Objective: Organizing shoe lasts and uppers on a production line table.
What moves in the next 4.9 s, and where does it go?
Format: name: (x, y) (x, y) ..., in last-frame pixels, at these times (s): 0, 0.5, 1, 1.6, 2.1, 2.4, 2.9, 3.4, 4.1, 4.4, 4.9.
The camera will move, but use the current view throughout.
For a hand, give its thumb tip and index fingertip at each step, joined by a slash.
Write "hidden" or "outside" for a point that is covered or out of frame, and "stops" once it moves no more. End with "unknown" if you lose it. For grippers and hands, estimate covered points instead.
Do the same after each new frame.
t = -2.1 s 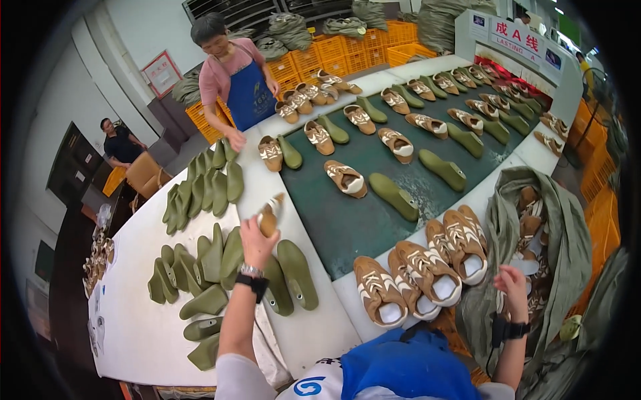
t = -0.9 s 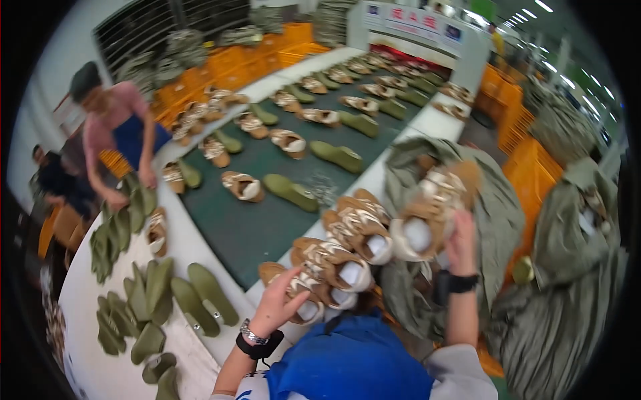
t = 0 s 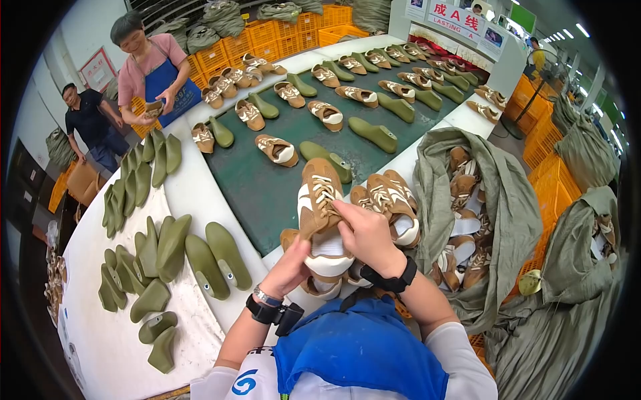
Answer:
brown sneaker upper: (322, 218) (296, 246) (285, 239) (319, 220) (352, 213) (367, 210) (252, 188) (253, 166) stops
green shoe last: (228, 255) (228, 255) (228, 255) (230, 251) (262, 187) (280, 189) (295, 183) stops
left hand: (303, 235)/(319, 228) (273, 230)/(297, 222) (265, 225)/(293, 218) (244, 261)/(228, 249) (268, 193)/(260, 185) (289, 196)/(281, 188) (226, 273)/(216, 260) (223, 276)/(210, 266) (333, 257)/(335, 240) (324, 264)/(326, 250) (330, 267)/(330, 252)
right hand: (343, 223)/(338, 202) (310, 250)/(301, 225) (315, 277)/(306, 245) (348, 261)/(349, 246) (368, 256)/(377, 244) (376, 251)/(385, 237) (263, 196)/(259, 185) (323, 179)/(314, 168) (428, 294)/(429, 291) (455, 278)/(456, 280) (473, 274)/(489, 265)

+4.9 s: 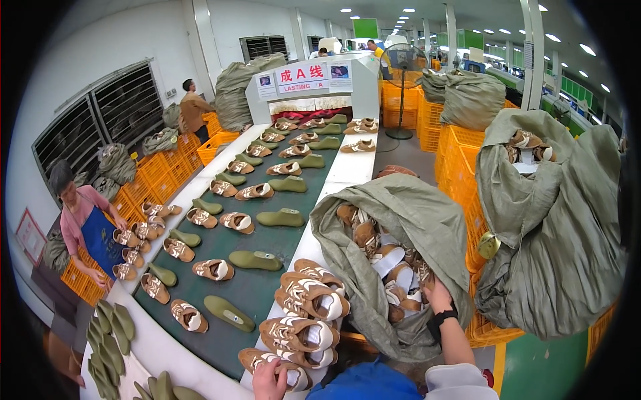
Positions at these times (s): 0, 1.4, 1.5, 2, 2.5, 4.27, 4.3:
brown sneaker upper: hidden (269, 343) (278, 330) (266, 365) (266, 365) (212, 329) (213, 329)
left hand: (284, 369)/(277, 359) (283, 372)/(252, 347) (302, 376)/(268, 350) (225, 353)/(252, 341) (245, 354)/(242, 342) outside outside
right hand: (424, 290)/(433, 273) (301, 341)/(297, 310) (289, 342)/(285, 309) (284, 372)/(266, 370) (286, 361)/(263, 356) (255, 308)/(242, 321) (256, 308)/(244, 319)

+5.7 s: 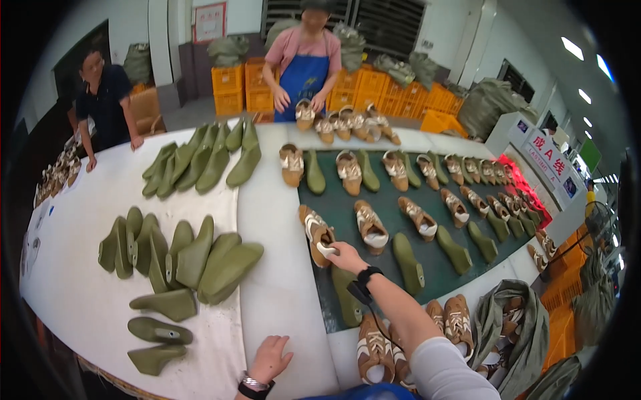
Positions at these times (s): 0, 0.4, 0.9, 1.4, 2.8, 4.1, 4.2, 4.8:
brown sneaker upper: (317, 235) (328, 245) stops
green shoe last: (231, 271) (236, 263) (240, 277) (308, 345) (297, 339) (322, 315) stops
green shoe last: (220, 255) (220, 255) (220, 255) (220, 255) (257, 355) (296, 317) stops
green shoe last: (195, 254) (195, 254) (195, 254) (195, 254) (195, 254) (265, 312) (270, 331) (270, 331)
green shoe last: (178, 252) (178, 252) (178, 252) (178, 252) (178, 252) (178, 252) (178, 252) (237, 318)
left hand: (293, 352)/(289, 335) (231, 288)/(223, 260) (227, 299)/(224, 268) (304, 349)/(307, 340) (275, 374)/(267, 339) (254, 305)/(245, 290) (231, 288)/(222, 274) (247, 333)/(231, 318)
right hand: (329, 258)/(328, 251) (339, 267)/(332, 258) (391, 380)/(386, 369) (317, 359)/(320, 335) (307, 367)/(302, 345) (295, 353)/(299, 330) (295, 353)/(299, 330) (299, 351)/(304, 328)

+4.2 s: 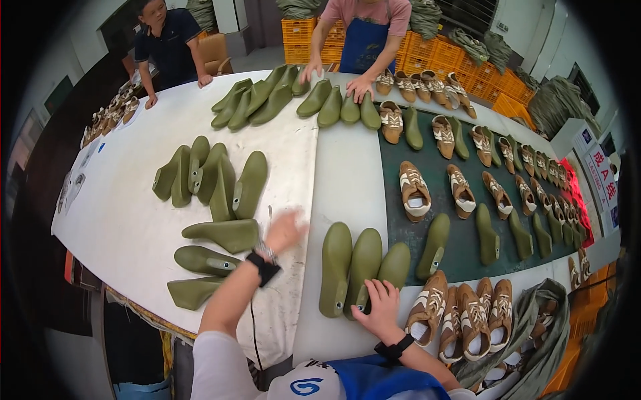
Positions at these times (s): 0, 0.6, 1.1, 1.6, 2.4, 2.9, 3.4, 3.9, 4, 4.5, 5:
green shoe last: (250, 184) (308, 260) (311, 266) stops
green shoe last: (222, 234) (222, 234) (218, 238) (280, 261) (278, 263) stops
green shoe last: (207, 261) (207, 261) (207, 261) (207, 261) (207, 261) (206, 265) (257, 278) stops
green shoe last: (193, 292) (193, 292) (193, 292) (193, 292) (193, 292) (193, 292) (201, 294) (230, 277) (229, 278) (233, 274) (233, 274)
green shoe last: (222, 191) (222, 191) (222, 191) (222, 191) (222, 191) (222, 191) (222, 191) (222, 191) (222, 191) (221, 192) (323, 175)
left hand: (303, 230)/(295, 214) (311, 279)/(296, 261) (256, 244)/(272, 228) (265, 299)/(254, 291) (288, 290)/(287, 271) (222, 275)/(220, 262) (216, 296)/(210, 275) (228, 263)/(221, 275) (231, 262)/(220, 275) (230, 221)/(205, 200) (318, 200)/(327, 183)

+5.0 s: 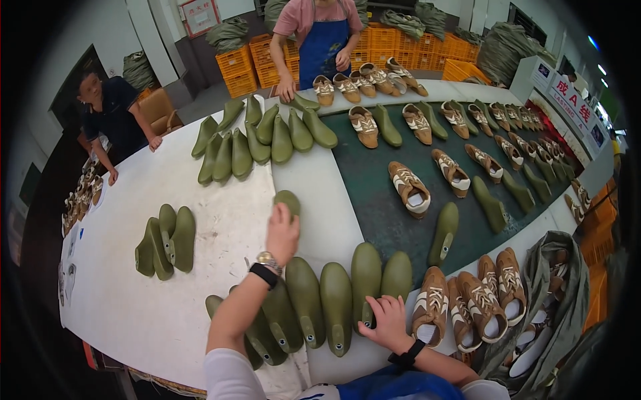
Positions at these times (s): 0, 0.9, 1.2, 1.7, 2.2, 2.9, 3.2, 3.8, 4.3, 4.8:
green shoe last: (397, 277) (397, 277) (397, 277) (397, 277) (397, 277) (385, 316) (380, 305) (378, 309) (381, 301) (381, 305)
green shoe last: (286, 208) (386, 225) (386, 225) (386, 220) (373, 232) (387, 231) stops
green shoe last: (184, 238) (184, 237) (191, 235) (260, 227) (265, 226) (268, 223) (268, 223) (289, 217) stops
green shoe last: (167, 230) (166, 226) (174, 225) (236, 210) (245, 207) (242, 209) (243, 210) (260, 217) stops
green shoe last: (159, 250) (159, 250) (159, 250) (159, 250) (159, 250) (159, 250) (159, 250) (152, 245) (188, 235) (240, 240)
left hand: (290, 234)/(292, 216) (189, 247)/(173, 230) (186, 248)/(175, 238) (251, 239)/(238, 230) (259, 236)/(246, 231) (264, 230)/(252, 228) (267, 227)/(251, 227) (175, 257)/(155, 252) (196, 266)/(184, 244) (144, 265)/(133, 258)

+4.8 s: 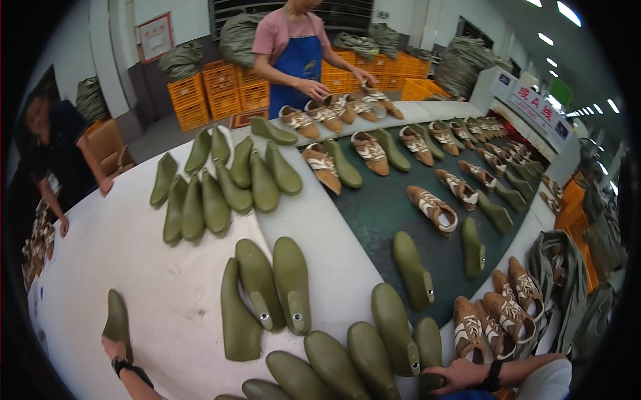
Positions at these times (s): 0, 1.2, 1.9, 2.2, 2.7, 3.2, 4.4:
brown sneaker upper: (509, 317) (525, 305) (542, 302) (518, 267) (391, 239) (387, 246) (387, 246)
green shoe last: (473, 247) (473, 247) (473, 247) (473, 247) (473, 247) (478, 239) (487, 229)
green shoe last: (429, 350) (438, 360) stops
green shoe last: (413, 269) (413, 269) (432, 262) (449, 264) (451, 260) (451, 260) (480, 264)
green shoe last: (116, 322) (226, 345) stops
left hand: (115, 341)/(100, 332) (460, 363)/(460, 338) (452, 279)/(439, 264) (467, 291)/(453, 272) (449, 378)/(441, 360) (435, 380)/(431, 364) (432, 370)/(426, 358)
right hand: (433, 394)/(425, 368) (520, 340)/(526, 326) (549, 337)/(551, 327) (534, 301)/(531, 292) (405, 272)/(400, 261) (477, 248)/(484, 238) (475, 299)/(468, 286)

